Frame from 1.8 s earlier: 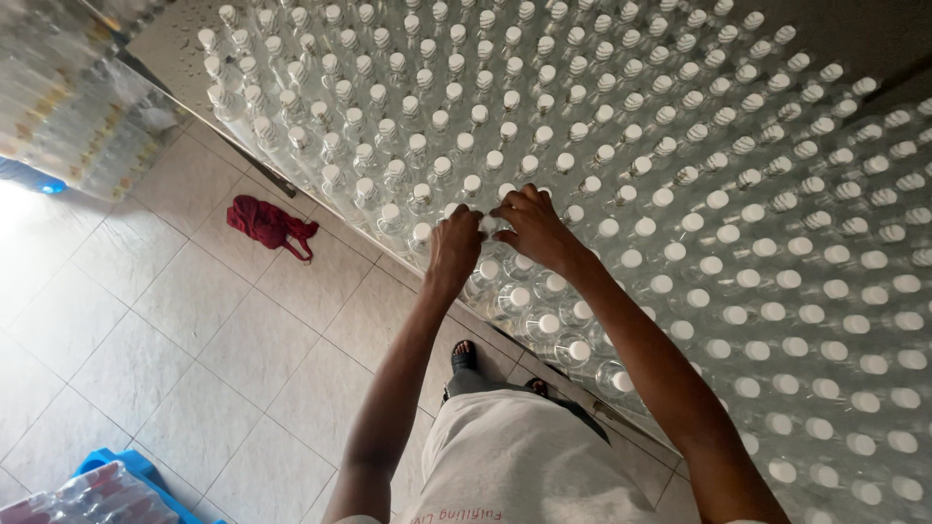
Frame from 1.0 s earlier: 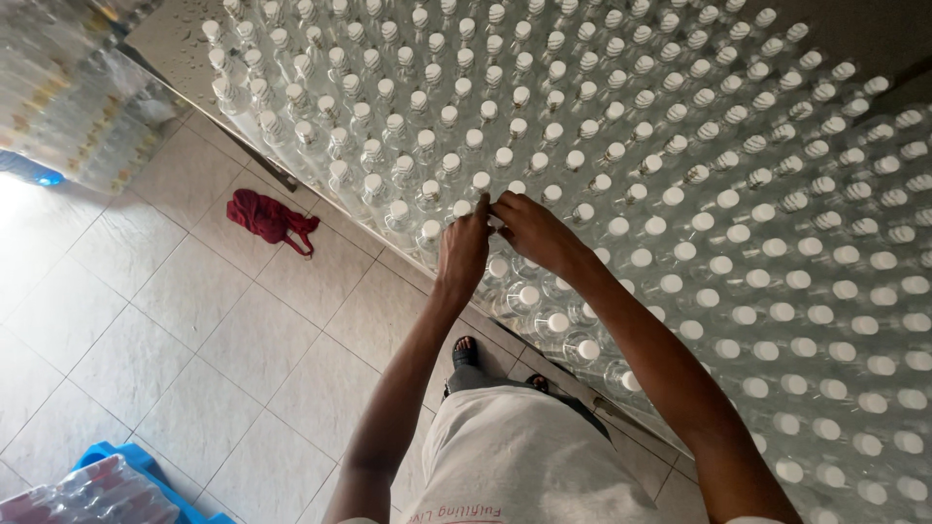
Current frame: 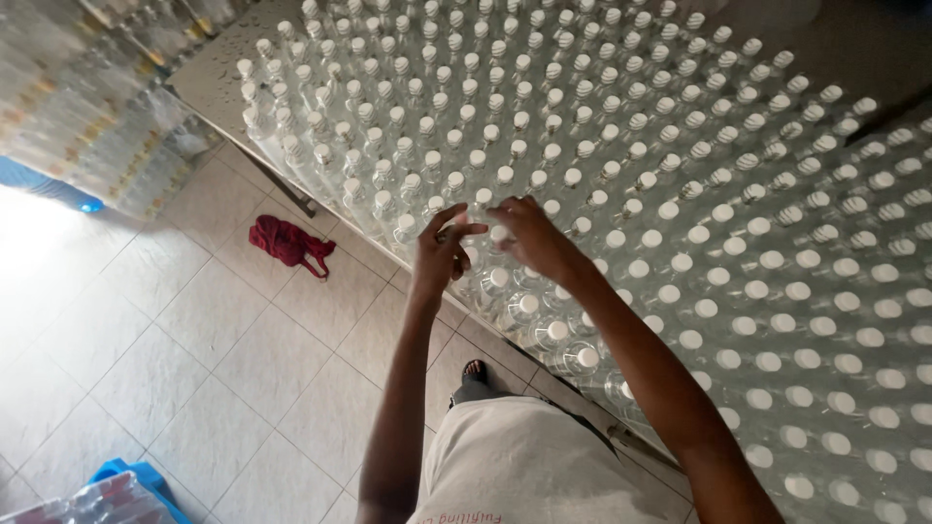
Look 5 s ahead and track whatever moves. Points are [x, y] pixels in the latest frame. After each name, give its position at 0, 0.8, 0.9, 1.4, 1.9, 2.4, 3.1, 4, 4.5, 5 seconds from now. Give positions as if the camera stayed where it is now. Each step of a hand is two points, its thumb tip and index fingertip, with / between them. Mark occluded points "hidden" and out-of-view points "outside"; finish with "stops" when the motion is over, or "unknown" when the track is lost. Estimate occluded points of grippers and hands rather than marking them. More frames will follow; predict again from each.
bunch of clear plastic cap seals: [456, 262] [468, 302] [464, 306] [464, 297] [466, 293] [475, 299] [473, 296] [465, 304] [457, 323] [461, 320]
clear plastic cap seal: hidden [482, 267] [491, 263] [489, 268] [495, 268] [499, 276] [499, 277] [487, 277] hidden hidden
left hand: [463, 224]/[465, 207] [464, 253]/[497, 255] [473, 262]/[487, 259] [483, 295]/[487, 267] [491, 275]/[490, 264] [501, 283]/[494, 272] [508, 291]/[495, 272] [483, 284]/[475, 273] [421, 291]/[464, 274] [451, 278]/[482, 273]
right hand: [496, 252]/[488, 220] [490, 274]/[482, 251] [496, 269]/[488, 242] [498, 268]/[489, 259] [505, 269]/[496, 258] [505, 282]/[500, 268] [493, 293]/[493, 277] [486, 273]/[492, 295] [464, 326]/[464, 300] [482, 296]/[476, 291]

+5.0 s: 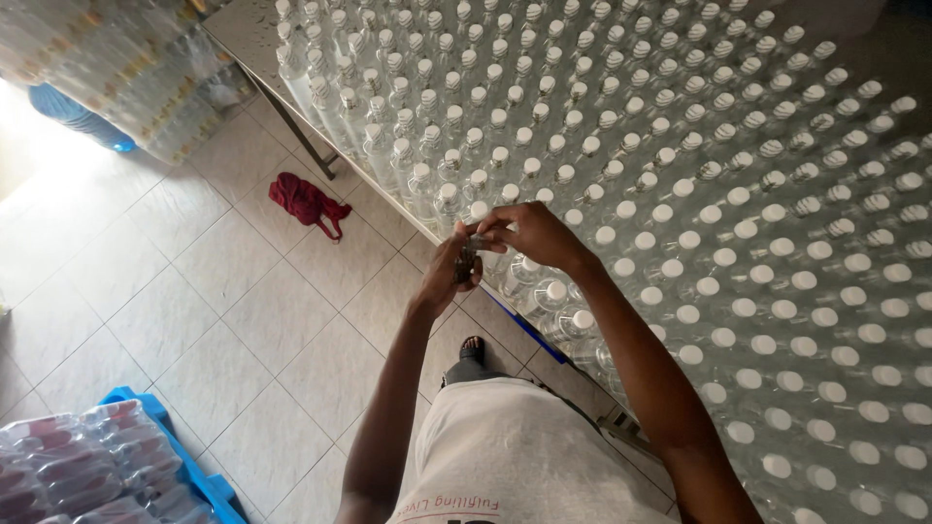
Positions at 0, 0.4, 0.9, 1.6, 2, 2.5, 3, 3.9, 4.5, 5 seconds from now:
bunch of clear plastic cap seals: [465, 262] [456, 212] [441, 217] [446, 216] [450, 222] [452, 223] [453, 220] [452, 225] [449, 231] [501, 250]
clear plastic cap seal: [476, 237] [492, 192] [475, 193] [473, 198] [473, 202] [475, 202] [478, 206] [463, 213] hidden hidden
left hand: [458, 217]/[490, 220] [489, 205]/[482, 193] [464, 211]/[468, 193] [465, 203]/[468, 199] [466, 206]/[466, 201] [467, 209]/[467, 201] [480, 213]/[471, 202] [480, 223]/[472, 211] [430, 192]/[473, 201] [504, 206]/[529, 218]
right hand: [487, 238]/[481, 232] [500, 201]/[498, 175] [479, 195]/[471, 186] [483, 195]/[476, 188] [473, 205]/[475, 194] [479, 198]/[479, 191] [490, 210]/[483, 194] [468, 217]/[477, 219] [470, 213]/[476, 202] [513, 220]/[506, 218]

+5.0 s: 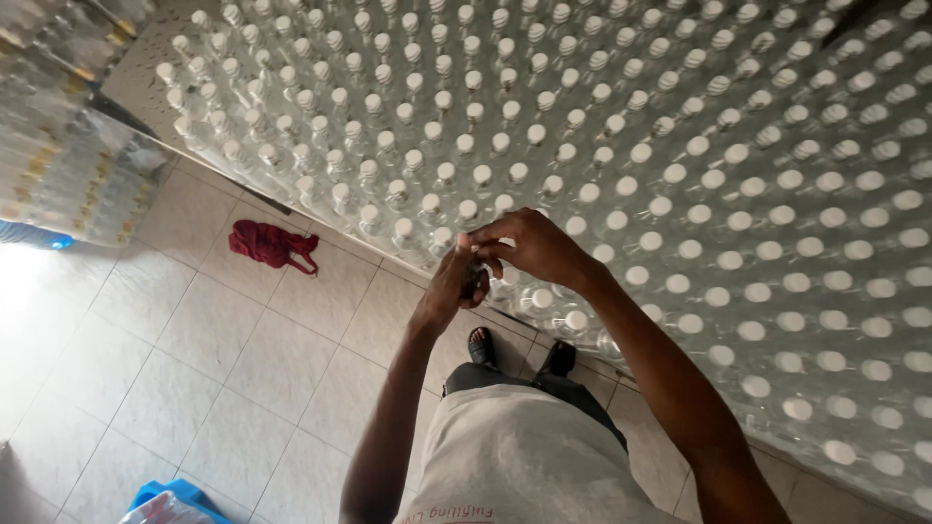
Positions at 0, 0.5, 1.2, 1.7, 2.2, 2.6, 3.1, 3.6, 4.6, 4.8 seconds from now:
bunch of clear plastic cap seals: [472, 282] [539, 206] [567, 187] hidden hidden hidden hidden hidden [513, 249] [502, 272]
clear plastic cap seal: [473, 246] [579, 193] [601, 180] [597, 186] [596, 186] [596, 192] [593, 190] hidden hidden hidden
left hand: [461, 239]/[491, 239] [576, 202]/[563, 180] [588, 190]/[591, 174] [584, 193]/[587, 188] [587, 194]/[588, 184] [580, 201]/[583, 186] [581, 199]/[581, 183] [562, 191]/[564, 172] [507, 191]/[547, 212] [507, 227]/[531, 243]
right hand: [475, 257]/[467, 257] [590, 192]/[587, 177] [613, 176]/[606, 169] [608, 181]/[603, 180] [613, 180]/[607, 175] [617, 199]/[606, 180] [601, 202]/[594, 184] [593, 203]/[585, 197] [519, 236]/[520, 225] [514, 253]/[506, 250]

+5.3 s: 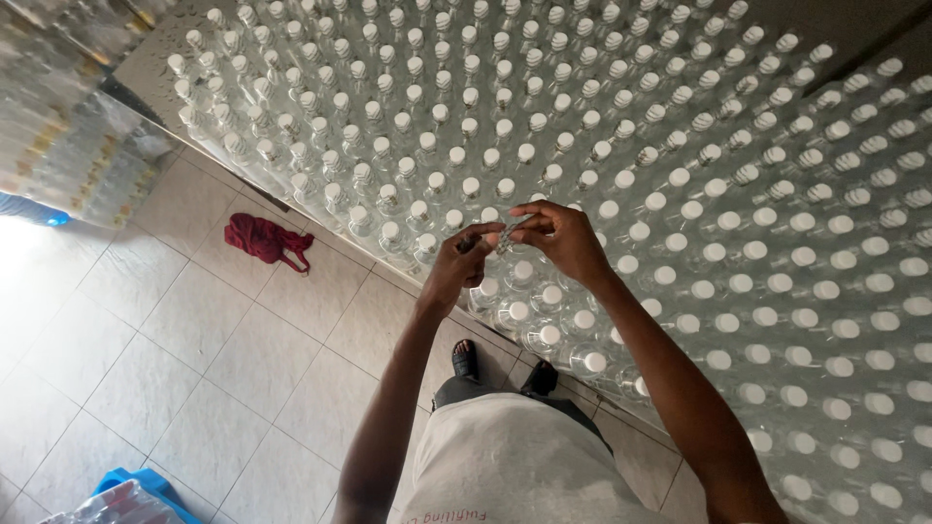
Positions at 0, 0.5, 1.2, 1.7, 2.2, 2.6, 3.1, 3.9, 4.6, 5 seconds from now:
bunch of clear plastic cap seals: [467, 245] [483, 234] hidden hidden hidden hidden hidden [413, 292] [505, 354] [492, 359]
clear plastic cap seal: [505, 234] [520, 226] [482, 231] [482, 234] [479, 238] [489, 246] [469, 243] hidden hidden hidden
clear plastic cap seal: hidden hidden hidden hidden hidden hidden hidden hidden [529, 307] [519, 328]
left hand: [496, 237]/[502, 230] [521, 233]/[512, 222] [480, 236]/[483, 236] [480, 243]/[481, 242] [479, 247]/[480, 244] [490, 258]/[488, 243] [466, 254]/[467, 240] [395, 250]/[439, 250] [510, 310]/[523, 299] [520, 334]/[514, 327]
right hand: [513, 237]/[510, 208] [531, 227]/[514, 207] [496, 237]/[483, 225] [500, 249]/[481, 236] [500, 249]/[477, 234] [508, 253]/[491, 237] [496, 262]/[479, 254] [479, 272]/[472, 250] [536, 319]/[525, 302] [532, 337]/[514, 322]

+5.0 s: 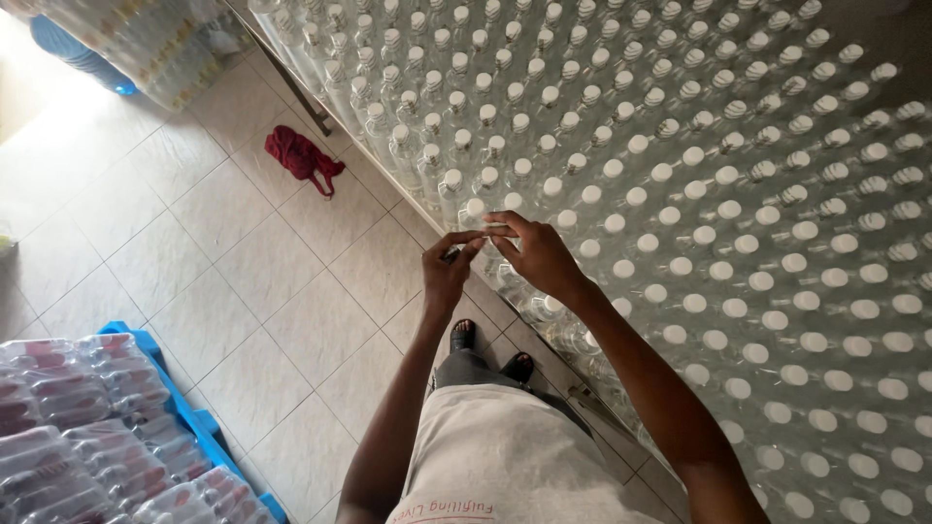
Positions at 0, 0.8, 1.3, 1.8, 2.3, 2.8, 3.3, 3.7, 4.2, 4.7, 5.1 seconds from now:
bunch of clear plastic cap seals: [453, 256] [437, 226] hidden hidden hidden [416, 214] [467, 253] [475, 263] [486, 241] [484, 199] hidden
clear plastic cap seal: [485, 233] [470, 200] [472, 200] [464, 207] [456, 208] hidden hidden hidden hidden hidden hidden
clear plastic cap seal: hidden hidden hidden hidden hidden hidden [474, 215] [506, 250] [520, 235] [514, 186] [512, 185]
left hand: [485, 239]/[482, 235] [462, 208]/[466, 198] [469, 209]/[467, 193] [474, 214]/[470, 201] [470, 218]/[468, 195] [396, 168]/[442, 177] [470, 203]/[498, 215] [518, 267]/[505, 237] [527, 236]/[519, 235] [508, 195]/[510, 182] [506, 193]/[515, 187]
right hand: [494, 242]/[482, 223] [483, 208]/[472, 199] [489, 210]/[476, 191] [470, 216]/[462, 201] [462, 210]/[470, 217] [445, 201]/[450, 184] [474, 225]/[474, 214] [509, 247]/[510, 236] [526, 234]/[527, 212] [518, 190]/[514, 179] [520, 190]/[514, 182]

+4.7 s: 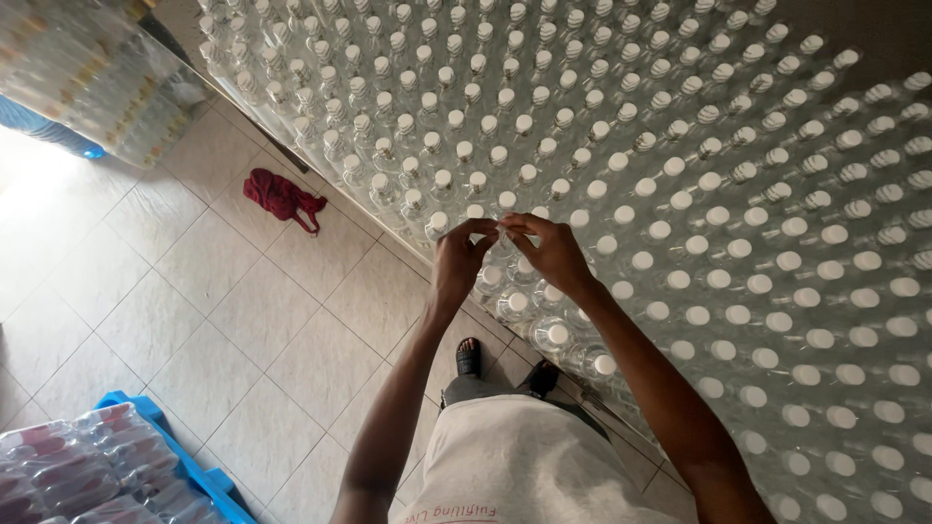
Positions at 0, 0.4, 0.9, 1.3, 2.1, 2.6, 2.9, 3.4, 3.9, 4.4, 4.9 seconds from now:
right hand: [506, 234]/[500, 223] [508, 233]/[500, 225] [510, 237]/[503, 231] [510, 235]/[504, 228] [510, 248]/[509, 218] [509, 242]/[506, 218] [508, 248]/[507, 217] [509, 251]/[502, 213] [510, 250]/[506, 223] [511, 254]/[508, 228] [502, 245]/[491, 216]

